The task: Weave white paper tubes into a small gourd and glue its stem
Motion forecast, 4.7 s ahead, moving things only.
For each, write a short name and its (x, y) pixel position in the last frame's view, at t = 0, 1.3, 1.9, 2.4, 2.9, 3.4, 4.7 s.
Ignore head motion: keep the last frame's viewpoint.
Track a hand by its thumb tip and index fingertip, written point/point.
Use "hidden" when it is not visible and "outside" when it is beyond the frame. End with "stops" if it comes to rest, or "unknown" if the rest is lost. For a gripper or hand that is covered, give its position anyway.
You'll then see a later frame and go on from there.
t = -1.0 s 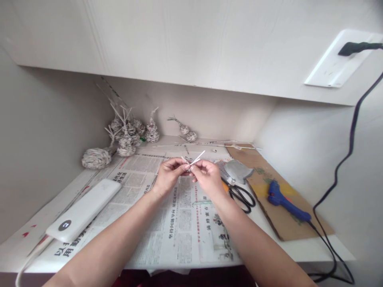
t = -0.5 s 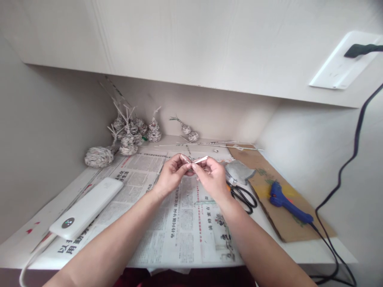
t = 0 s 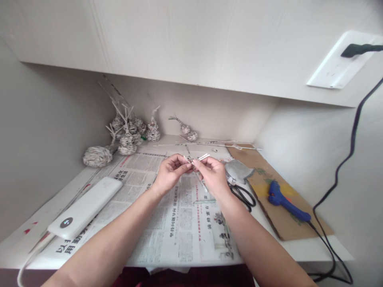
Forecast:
left hand: (193, 166)/(188, 166) (193, 166)/(189, 157) (191, 162)/(188, 163) (189, 159)/(189, 162) (190, 161)/(188, 161) (192, 167)/(190, 163) (192, 163)/(187, 164)

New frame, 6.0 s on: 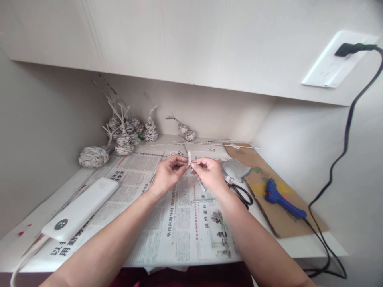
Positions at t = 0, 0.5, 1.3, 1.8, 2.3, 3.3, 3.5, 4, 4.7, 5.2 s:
woven paper gourd with white tube stem: (178, 155) (173, 158) (192, 165) (189, 163) (185, 160) (188, 162) (188, 164) (189, 165) (164, 156) (173, 155)

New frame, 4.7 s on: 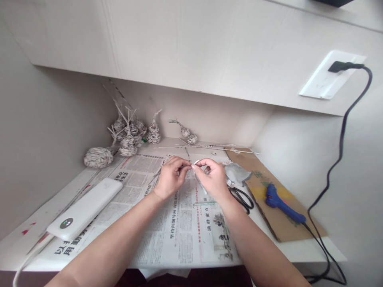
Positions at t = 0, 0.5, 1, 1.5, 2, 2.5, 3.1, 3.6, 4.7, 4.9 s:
woven paper gourd with white tube stem: (169, 159) (178, 158) (185, 166) (179, 156) (180, 157) (183, 157) (183, 155) (183, 154) (181, 152) (179, 151)
blue hot glue gun: (281, 205) (281, 205) (281, 205) (277, 202) (242, 197) (239, 198) (239, 198) (242, 198) (246, 203) (251, 195)
left hand: (190, 167)/(191, 167) (192, 168)/(192, 169) (191, 168)/(192, 167) (194, 170)/(194, 169) (199, 177)/(200, 177) (200, 178)/(202, 178) (199, 179)/(202, 178) (196, 179)/(204, 179) (193, 179)/(202, 180) (194, 176)/(199, 176)
right hand: (195, 167)/(196, 168) (196, 167)/(196, 168) (260, 194)/(256, 187) (273, 207)/(272, 196) (242, 210)/(237, 196) (240, 210)/(236, 200) (241, 211)/(236, 203) (243, 214)/(237, 205) (250, 221)/(240, 213) (252, 211)/(245, 208)

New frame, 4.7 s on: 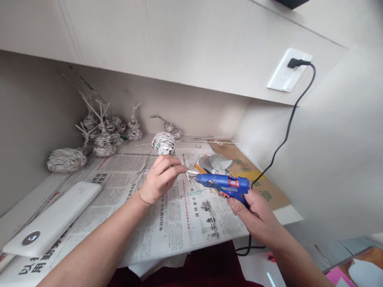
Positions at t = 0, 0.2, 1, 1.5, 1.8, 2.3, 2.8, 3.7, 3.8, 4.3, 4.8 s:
woven paper gourd with white tube stem: (164, 144) (161, 144) (161, 145) (162, 148) (163, 147) (158, 147) (156, 148) (156, 143) (156, 143) (153, 141) (152, 141)
blue hot glue gun: (226, 184) (231, 177) (251, 173) (248, 174) stops
left hand: (179, 170)/(187, 170) (179, 167)/(184, 166) (174, 158)/(175, 158) (179, 162)/(178, 162) (179, 164)/(179, 164) (178, 163)/(178, 163) stops
right hand: (230, 199)/(222, 194) (232, 191)/(226, 190) (252, 176)/(254, 170) (215, 165)/(215, 164) (185, 162)/(186, 158) (184, 161)/(185, 159) (186, 163)/(184, 161) (185, 162)/(186, 162) stops

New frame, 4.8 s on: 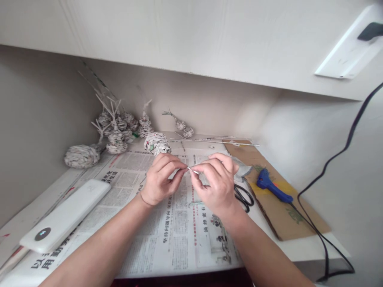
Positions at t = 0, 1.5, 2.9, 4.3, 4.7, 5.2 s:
woven paper gourd with white tube stem: (157, 144) (162, 144) (163, 150) (166, 163) stops
left hand: (184, 170)/(187, 168) (186, 171)/(189, 168) (185, 169)/(189, 171) (191, 176)/(198, 177) (188, 177)/(196, 178) (187, 174)/(188, 173)
right hand: (197, 170)/(196, 172) (192, 172)/(198, 164) (195, 171)/(192, 171) (199, 176)/(198, 175) stops

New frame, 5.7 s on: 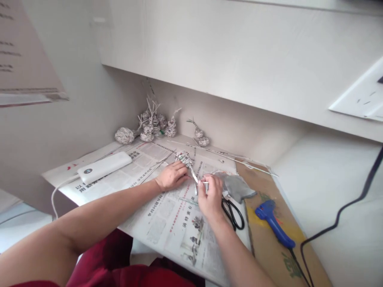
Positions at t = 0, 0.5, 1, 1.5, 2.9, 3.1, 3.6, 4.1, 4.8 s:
woven paper gourd with white tube stem: (184, 159) (186, 161) (181, 157) (177, 162) (180, 166) (180, 165) (178, 164) (181, 165) (182, 166)
left hand: (190, 177)/(187, 177) (187, 174)/(188, 175) (187, 178)/(191, 169) (186, 172)/(189, 170) (187, 174)/(190, 168) (187, 173)/(190, 165) (187, 171)/(190, 164) (184, 172)/(188, 160) (185, 174)/(190, 161)
right hand: (202, 182)/(202, 182) (204, 180)/(204, 181) (195, 173)/(196, 177) (198, 170)/(197, 170) (198, 172)/(199, 179) (201, 171)/(201, 177) (197, 171)/(200, 178) (207, 170)/(204, 176) (208, 171)/(206, 178)

